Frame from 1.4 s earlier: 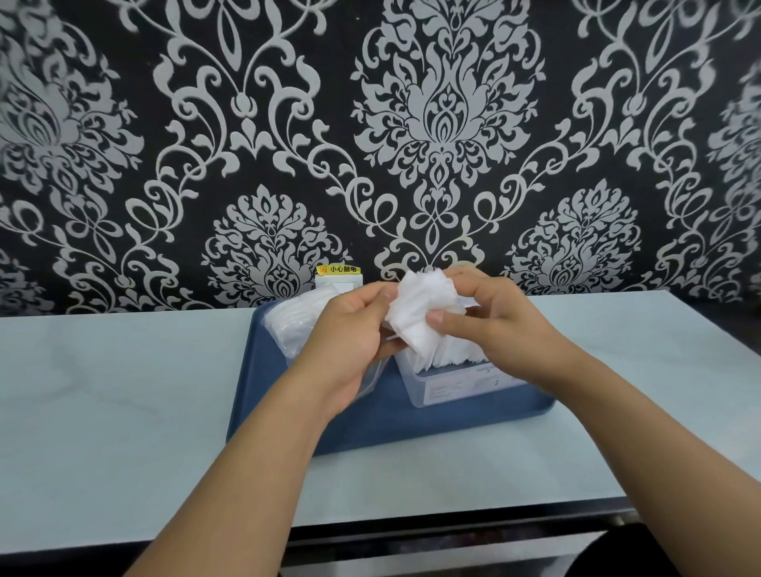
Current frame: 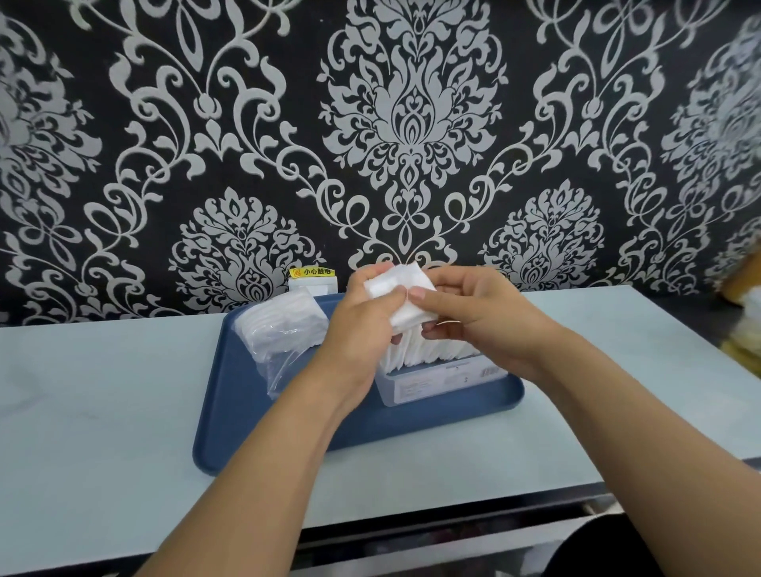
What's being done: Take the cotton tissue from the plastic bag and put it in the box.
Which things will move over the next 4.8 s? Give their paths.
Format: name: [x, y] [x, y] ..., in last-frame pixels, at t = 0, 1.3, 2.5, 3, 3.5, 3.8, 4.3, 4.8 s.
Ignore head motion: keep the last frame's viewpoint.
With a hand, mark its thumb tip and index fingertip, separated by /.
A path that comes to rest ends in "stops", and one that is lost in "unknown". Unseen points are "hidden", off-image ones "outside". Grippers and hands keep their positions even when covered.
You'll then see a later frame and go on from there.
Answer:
clear plastic zip bag: [283, 339] [283, 339] [295, 336] [291, 341] [297, 340] [299, 337] [283, 345] [283, 345]
stack of white cotton tissues: [402, 296] [444, 335] hidden hidden hidden hidden hidden hidden
stack of white cotton tissues: hidden hidden hidden [265, 345] [276, 338] [317, 341] [381, 294] [394, 323]
left hand: [407, 291]/[399, 263] [405, 349]/[416, 338] [253, 306]/[266, 317] [247, 328]/[260, 330] [234, 318]/[251, 329] [231, 321]/[246, 333] [352, 238]/[388, 264] [423, 294]/[436, 307]
right hand: [409, 293]/[399, 292] [448, 317]/[472, 320] [298, 355]/[278, 319] [278, 351]/[262, 336] [286, 353]/[287, 348] [318, 353]/[332, 352] [393, 313]/[373, 276] [407, 305]/[374, 307]

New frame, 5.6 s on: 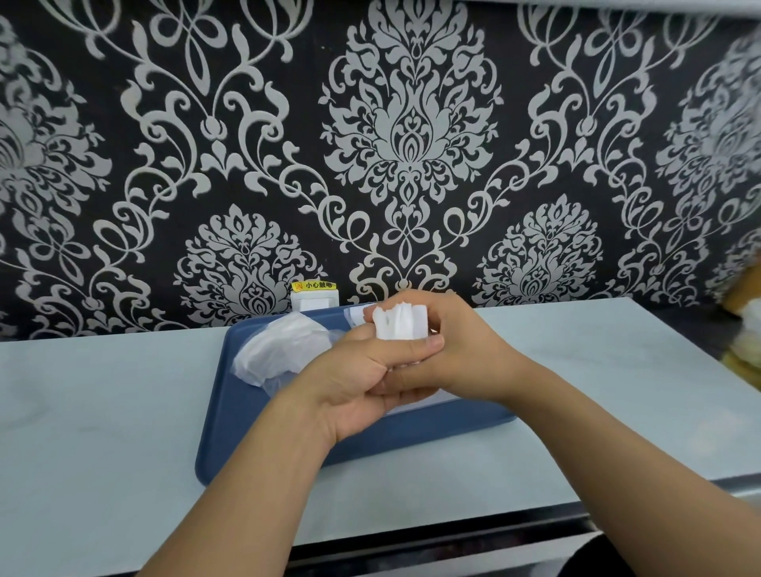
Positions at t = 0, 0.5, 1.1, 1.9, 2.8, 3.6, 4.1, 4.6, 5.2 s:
stack of white cotton tissues: [401, 327] [429, 339] [440, 353] hidden hidden hidden hidden hidden hidden
left hand: [444, 350]/[443, 324] [445, 285]/[472, 332] [434, 377]/[416, 387] [436, 377]/[419, 391] [381, 367]/[411, 365] [371, 402]/[391, 412] [234, 310]/[229, 294] [253, 345]/[263, 362] [252, 350]/[262, 364]
right hand: [381, 388]/[372, 328] [434, 345]/[423, 332] [436, 362]/[465, 340] [439, 357]/[434, 369] [439, 356]/[416, 376] [445, 358]/[459, 379] [332, 417]/[332, 434] [301, 395]/[285, 394] [279, 367]/[286, 374]

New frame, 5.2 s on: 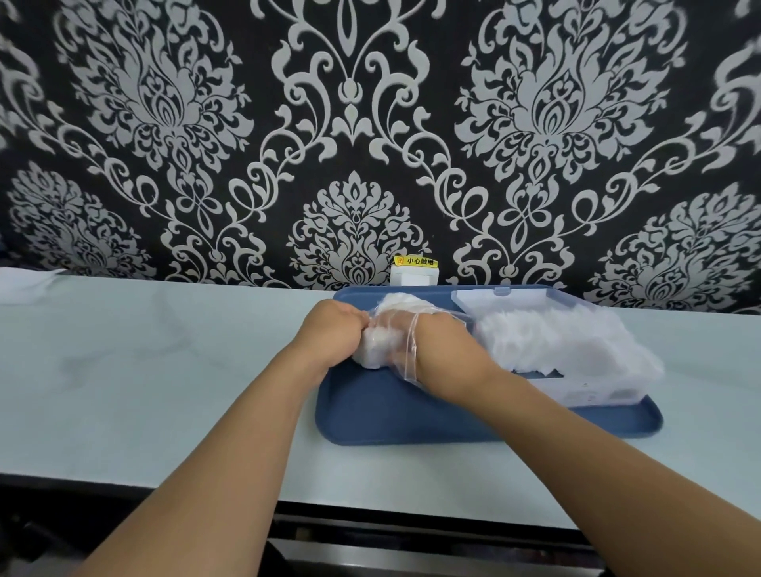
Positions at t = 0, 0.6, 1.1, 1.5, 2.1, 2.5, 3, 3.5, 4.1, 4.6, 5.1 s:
clear plastic zip bag: [398, 333] [413, 333] stops
stack of white cotton tissues: [380, 343] [407, 334] [490, 315] [548, 290] [529, 318] [539, 319] [537, 314] [536, 313] [545, 322] [542, 314] [558, 314]
left hand: [364, 316]/[370, 331] [355, 314]/[378, 326] [348, 300]/[357, 313] [534, 261]/[540, 274] [543, 254]/[569, 285] [575, 278]/[567, 301] [575, 293]/[575, 303] [553, 273]/[565, 294] [552, 269]/[577, 301] [536, 312]/[582, 300] [547, 323]/[583, 296]
right hand: [391, 337]/[403, 344] [418, 347]/[417, 348] [499, 328]/[494, 308] [566, 289]/[520, 264] [531, 301]/[499, 290] [523, 368]/[518, 286] [526, 345]/[531, 289] [535, 362]/[526, 271] [542, 367]/[525, 275] [567, 313]/[561, 299] [587, 297]/[574, 271]

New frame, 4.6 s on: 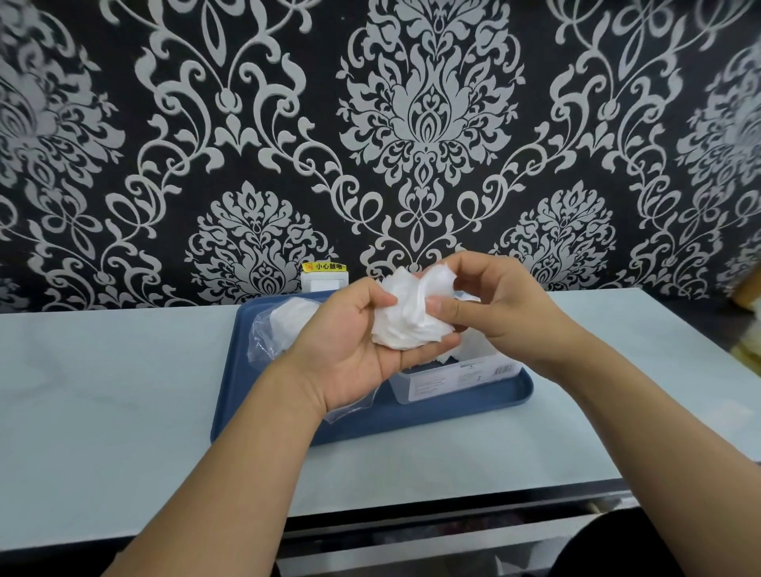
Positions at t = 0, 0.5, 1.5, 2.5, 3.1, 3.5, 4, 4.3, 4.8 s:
stack of white cotton tissues: [413, 308] [423, 306] [416, 310] [438, 288] [475, 305] [448, 331] hidden hidden hidden
left hand: [403, 307]/[446, 291] [413, 316]/[448, 288] [437, 311]/[454, 297] [430, 302]/[412, 256] [439, 322]/[435, 285] [428, 344]/[434, 325] [424, 350]/[437, 351] [416, 350]/[421, 372] [425, 336]/[439, 347]
right hand: [431, 305]/[429, 293] [441, 290]/[432, 267] [425, 343]/[399, 254] [441, 296]/[429, 278] [465, 301]/[486, 304] [443, 357]/[471, 328] [443, 340]/[465, 312] [446, 342]/[455, 362] [438, 335]/[450, 359]

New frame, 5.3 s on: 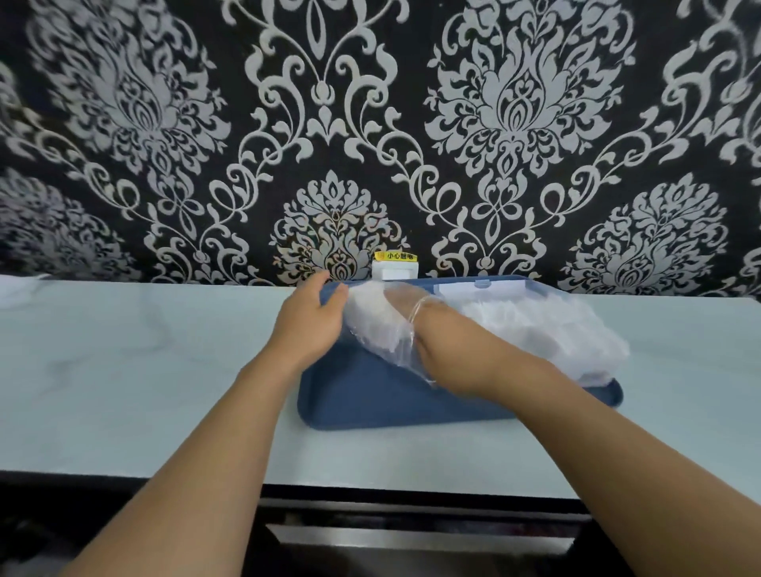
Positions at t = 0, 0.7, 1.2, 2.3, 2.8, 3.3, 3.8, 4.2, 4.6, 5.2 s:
clear plastic zip bag: [386, 325] [393, 325] [401, 323] stops
stack of white cotton tissues: hidden [383, 324] [495, 298] [537, 306] [537, 300] [536, 297] [532, 306] [528, 314] [533, 305] [553, 290]
stack of white cotton tissues: hidden hidden [376, 310] [405, 305] stops
left hand: [343, 283]/[328, 267] [353, 291]/[365, 300] [362, 237]/[366, 247] [542, 261]/[577, 287] [540, 261]/[577, 286] [505, 252]/[556, 276] [548, 262]/[563, 286] [570, 314]/[581, 301] [531, 320]/[539, 295] [527, 294]/[522, 279]
right hand: [408, 334]/[385, 293] [382, 340]/[384, 314] [502, 297]/[492, 276] [523, 343]/[517, 233] [511, 331]/[511, 239] [522, 321]/[524, 230] [505, 360]/[501, 246] [499, 373]/[493, 242] [554, 318]/[515, 275] [555, 289]/[544, 276]

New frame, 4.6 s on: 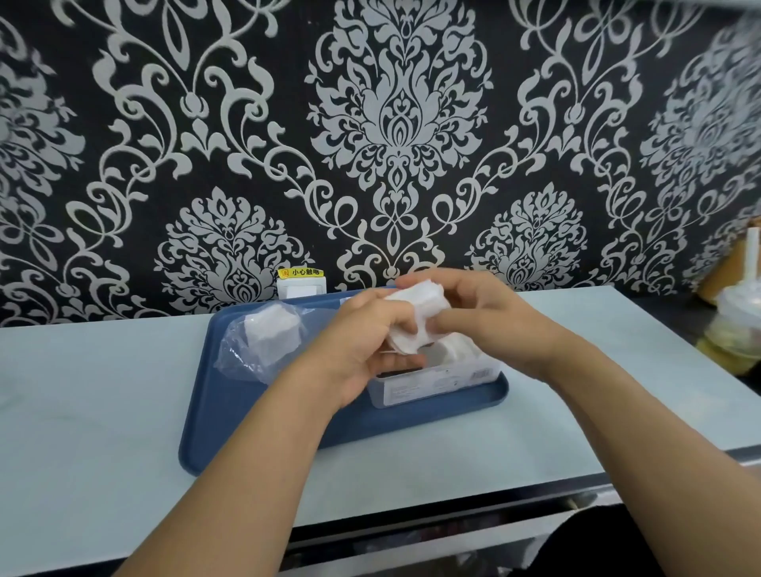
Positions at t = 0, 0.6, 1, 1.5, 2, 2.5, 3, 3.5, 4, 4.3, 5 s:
clear plastic zip bag: [271, 343] [271, 343] [271, 343] [271, 343] [271, 343] [271, 343] [271, 343] [240, 362] [266, 351] [277, 341] [278, 334]
stack of white cotton tissues: [416, 315] [436, 298] [409, 350] [405, 344] [407, 353] hidden hidden hidden hidden hidden hidden
stack of white cotton tissues: [272, 332] [272, 332] [272, 332] [272, 332] [272, 332] [272, 332] [263, 331] [257, 330] [270, 325] [261, 321] [277, 342]
left hand: [415, 330]/[424, 304] [411, 304]/[409, 290] [367, 316]/[379, 301] [379, 353]/[385, 330] [360, 345]/[378, 331] [381, 355]/[380, 325] [358, 303]/[358, 281] [243, 309]/[254, 314] [254, 316]/[257, 330] [234, 318]/[244, 334] [242, 310]/[258, 320]
right hand: [433, 327]/[397, 287] [437, 297]/[428, 285] [391, 351]/[410, 336] [401, 351]/[406, 309] [418, 359]/[431, 318] [372, 352]/[405, 379] [374, 326]/[359, 358] [293, 339]/[282, 363] [297, 372]/[287, 383] [293, 359]/[286, 366] [292, 352]/[279, 331]

